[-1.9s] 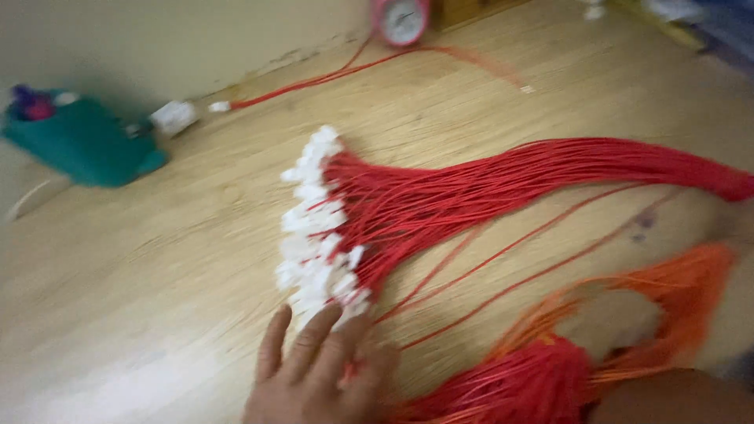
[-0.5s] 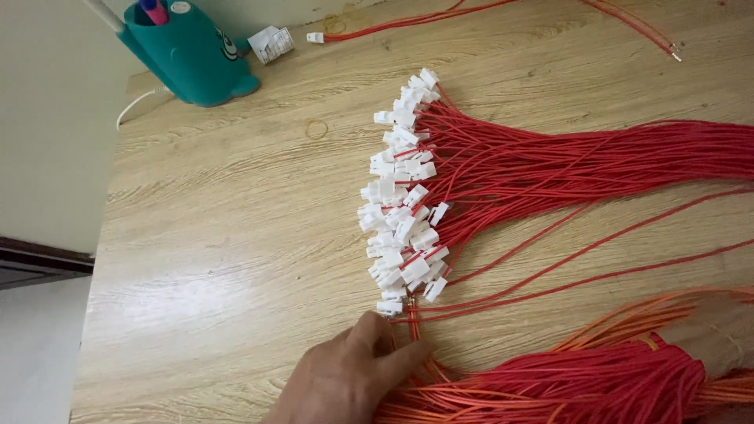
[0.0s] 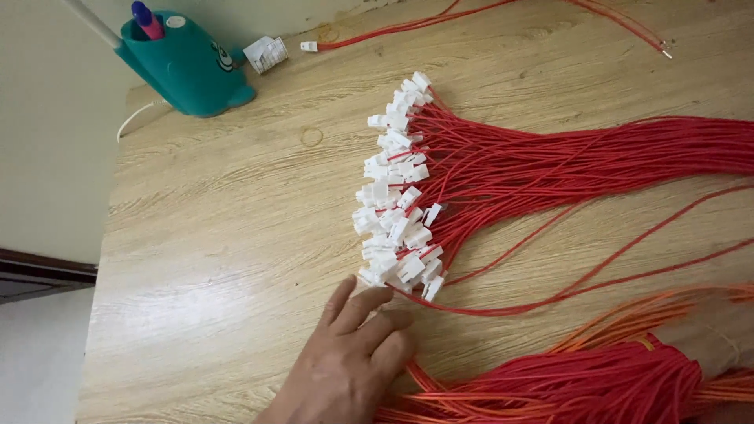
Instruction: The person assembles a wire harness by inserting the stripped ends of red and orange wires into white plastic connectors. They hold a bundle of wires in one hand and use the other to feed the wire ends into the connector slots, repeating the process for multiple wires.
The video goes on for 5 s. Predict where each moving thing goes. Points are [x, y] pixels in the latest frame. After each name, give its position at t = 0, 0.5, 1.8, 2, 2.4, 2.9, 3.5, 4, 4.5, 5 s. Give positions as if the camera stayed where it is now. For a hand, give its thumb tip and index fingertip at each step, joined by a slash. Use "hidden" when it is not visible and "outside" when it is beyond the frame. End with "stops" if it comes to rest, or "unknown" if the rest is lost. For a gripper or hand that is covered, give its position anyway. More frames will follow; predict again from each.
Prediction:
bundle of orange wires with metal terminals: [565, 389] hidden [501, 154] [495, 152] [494, 170] [485, 169] [484, 170] [488, 172] stops
red wire with white connector: [554, 299] [734, 261] hidden hidden hidden hidden hidden hidden hidden hidden
left hand: [408, 350]/[404, 347] [388, 365]/[411, 344] [423, 89]/[431, 80] [411, 111]/[419, 106] [386, 107]/[392, 96] [390, 100]/[392, 88] [390, 102]/[387, 80] [394, 101]/[389, 82] [395, 98]/[395, 103] [400, 125]/[407, 112]

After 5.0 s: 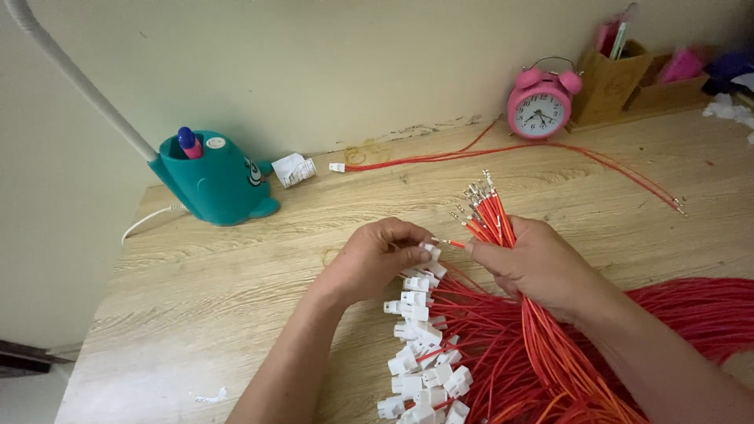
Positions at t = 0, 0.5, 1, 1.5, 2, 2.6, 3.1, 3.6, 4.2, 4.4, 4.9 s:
bundle of orange wires with metal terminals: [544, 336] [556, 340] [558, 338] [554, 341] [556, 347] [557, 339] [529, 309] [522, 303] [534, 329] stops
red and orange wire harness with white connector: [501, 150] [501, 150] [501, 150] [501, 150] [501, 150] [501, 150] [501, 150] [511, 148] [537, 168] [538, 165] [570, 179]
red wire with white connector: [429, 252] [438, 243] [436, 243] [437, 243] [440, 244] [443, 243] [448, 241] [444, 239] [438, 246] stops
left hand: [439, 264]/[445, 250] [441, 255]/[442, 235] [439, 257]/[440, 237] [439, 254]/[441, 236] [440, 250]/[441, 233] [444, 251]/[447, 234] [429, 233]/[436, 217] [328, 175]/[335, 160] [392, 193]/[391, 180] [374, 175]/[368, 163] [419, 203]/[422, 183]
right hand: [470, 249]/[487, 256] [481, 249]/[495, 257] [483, 245]/[496, 254] [479, 249]/[491, 255] [475, 252]/[492, 259] [489, 237]/[495, 250] [476, 256]/[482, 266] [475, 254]/[482, 255] [473, 256]/[477, 254] [471, 258]/[477, 256] [470, 257]/[468, 250]

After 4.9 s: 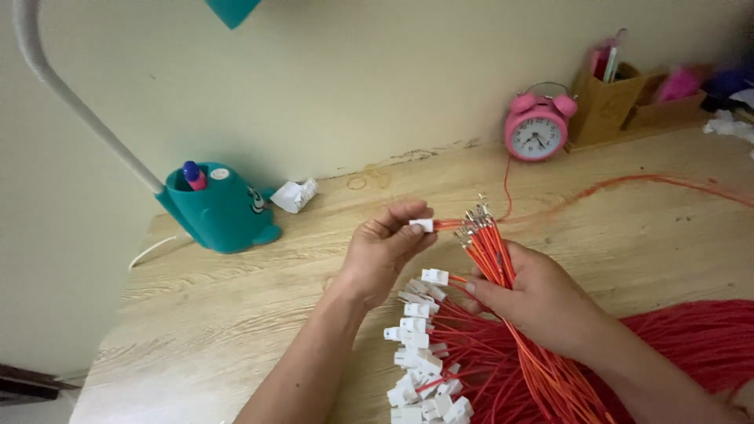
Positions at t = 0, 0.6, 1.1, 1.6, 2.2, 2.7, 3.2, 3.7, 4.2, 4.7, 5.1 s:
bundle of orange wires with metal terminals: [536, 353] [541, 360] [544, 365] [545, 362] [545, 357] [536, 356] [541, 349] [541, 349] [537, 350] [541, 349] [551, 347]
red and orange wire harness with white connector: [571, 200] [623, 280] [631, 279] [638, 266] [639, 275] [639, 275] [644, 275] [644, 273] [640, 274] [642, 274] [649, 276]
left hand: [418, 229]/[421, 209] [438, 234]/[444, 241] [447, 235]/[451, 245] [452, 258]/[457, 246] [441, 263]/[452, 249] stops
right hand: [470, 284]/[468, 277] [474, 285]/[478, 278] [479, 282]/[483, 274] [483, 274]/[491, 281] [488, 269]/[488, 265] [468, 299]/[477, 271] [481, 286]/[487, 273] [482, 287]/[481, 272] [469, 285]/[480, 270] [482, 278]/[490, 262] [490, 242]/[504, 257]

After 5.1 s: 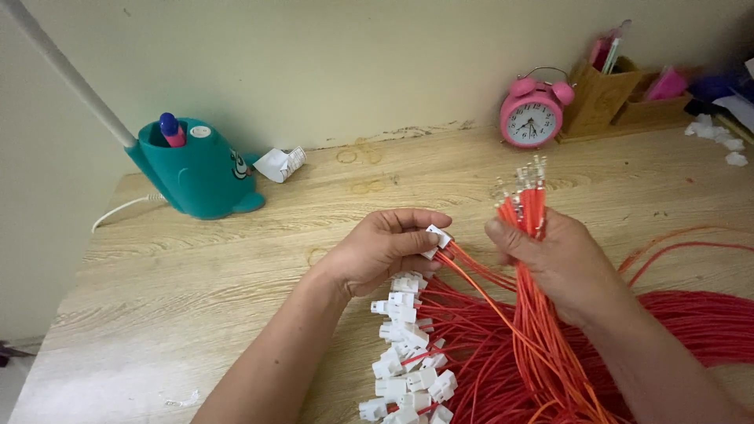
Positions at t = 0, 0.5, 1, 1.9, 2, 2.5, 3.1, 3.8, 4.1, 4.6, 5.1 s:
bundle of orange wires with metal terminals: [538, 324] [524, 331] [524, 327] [521, 324] [521, 323] [522, 325] [523, 319] [524, 322] [525, 325] [525, 326] [518, 333]
red and orange wire harness with white connector: [633, 261] [634, 262] [640, 263] [643, 266] [642, 268] stops
right hand: [487, 219]/[499, 235] [456, 277]/[486, 257] [477, 272]/[494, 252] [469, 271]/[485, 250] [469, 269]/[486, 248] [468, 258]/[483, 247] [474, 250]/[485, 243] [473, 255]/[485, 239] [473, 256]/[482, 239] [474, 256]/[483, 235] [451, 281]/[467, 248]

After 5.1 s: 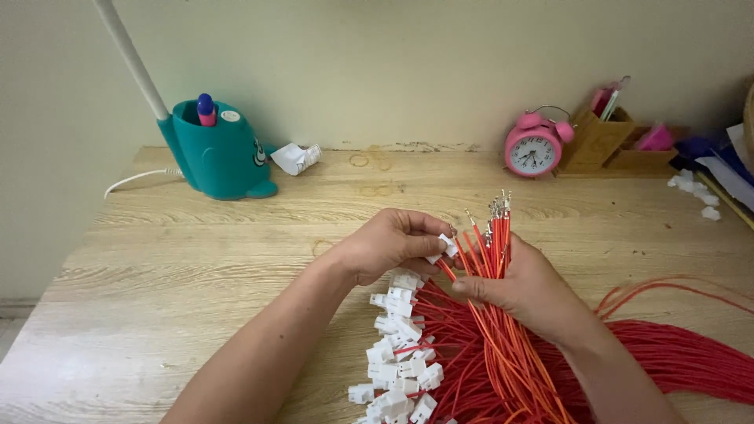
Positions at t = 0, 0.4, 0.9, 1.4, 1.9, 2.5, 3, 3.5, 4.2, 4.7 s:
bundle of orange wires with metal terminals: [504, 336] [506, 334] [509, 332] [511, 331] [511, 331] [511, 330] [513, 331] [513, 331] [513, 330] [479, 295]
red and orange wire harness with white connector: [616, 293] [615, 294] [618, 296] [622, 297] [622, 296] [622, 296] [621, 296] [621, 297] [621, 297] [546, 218]
red wire with white connector: [434, 258] [436, 257] [435, 257] [435, 257] [436, 257] [435, 256] [436, 255] [438, 255] [440, 254] [431, 274]
left hand: [444, 250]/[453, 236] [445, 249]/[456, 235] [439, 249]/[452, 234] [439, 249]/[452, 234] [442, 248]/[455, 234] [441, 246]/[453, 232] [443, 246]/[455, 232] [443, 246]/[456, 230] [442, 245]/[454, 229] [380, 155]/[381, 150]
right hand: [449, 282]/[466, 255] [457, 275]/[473, 249] [463, 278]/[479, 251] [467, 268]/[480, 250] [464, 261]/[478, 249] [468, 259]/[481, 248] [471, 257]/[482, 245] [471, 257]/[482, 246] [472, 257]/[483, 245] [454, 281]/[448, 265]

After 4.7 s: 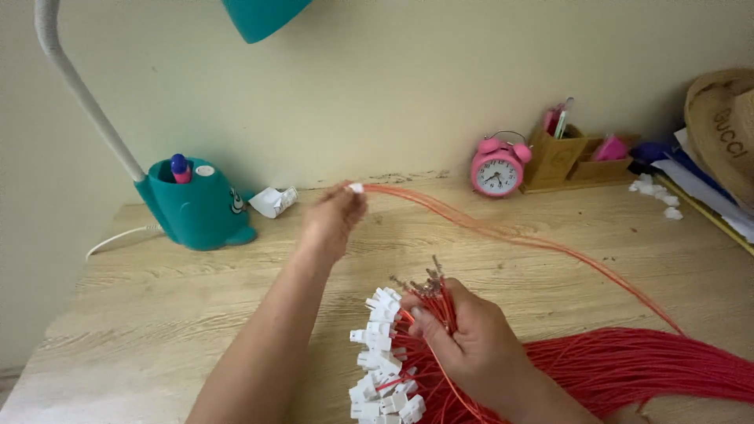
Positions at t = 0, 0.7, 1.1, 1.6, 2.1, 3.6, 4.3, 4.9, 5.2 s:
bundle of orange wires with metal terminals: [445, 324] [489, 375] [491, 369] [511, 393] [512, 393] outside outside outside outside
red and orange wire harness with white connector: [512, 238] [468, 245] stops
red wire with white connector: [398, 309] [396, 309] [394, 300] [401, 295] [412, 290] [487, 280] [517, 259] [520, 260] [532, 274]
left hand: [350, 193]/[351, 188] [403, 304]/[400, 289] [405, 314]/[407, 295] [408, 303]/[413, 290] [421, 305]/[420, 278] [505, 294]/[498, 274] [534, 279]/[530, 263] [437, 269]/[470, 290] [480, 360]/[503, 323]
right hand: [420, 313]/[415, 297] [444, 282]/[443, 288] [449, 281]/[449, 285] [472, 277]/[477, 295] [478, 274]/[478, 275] [507, 344]/[499, 353] [496, 368]/[492, 370] [463, 344]/[458, 348] [473, 378]/[458, 375]

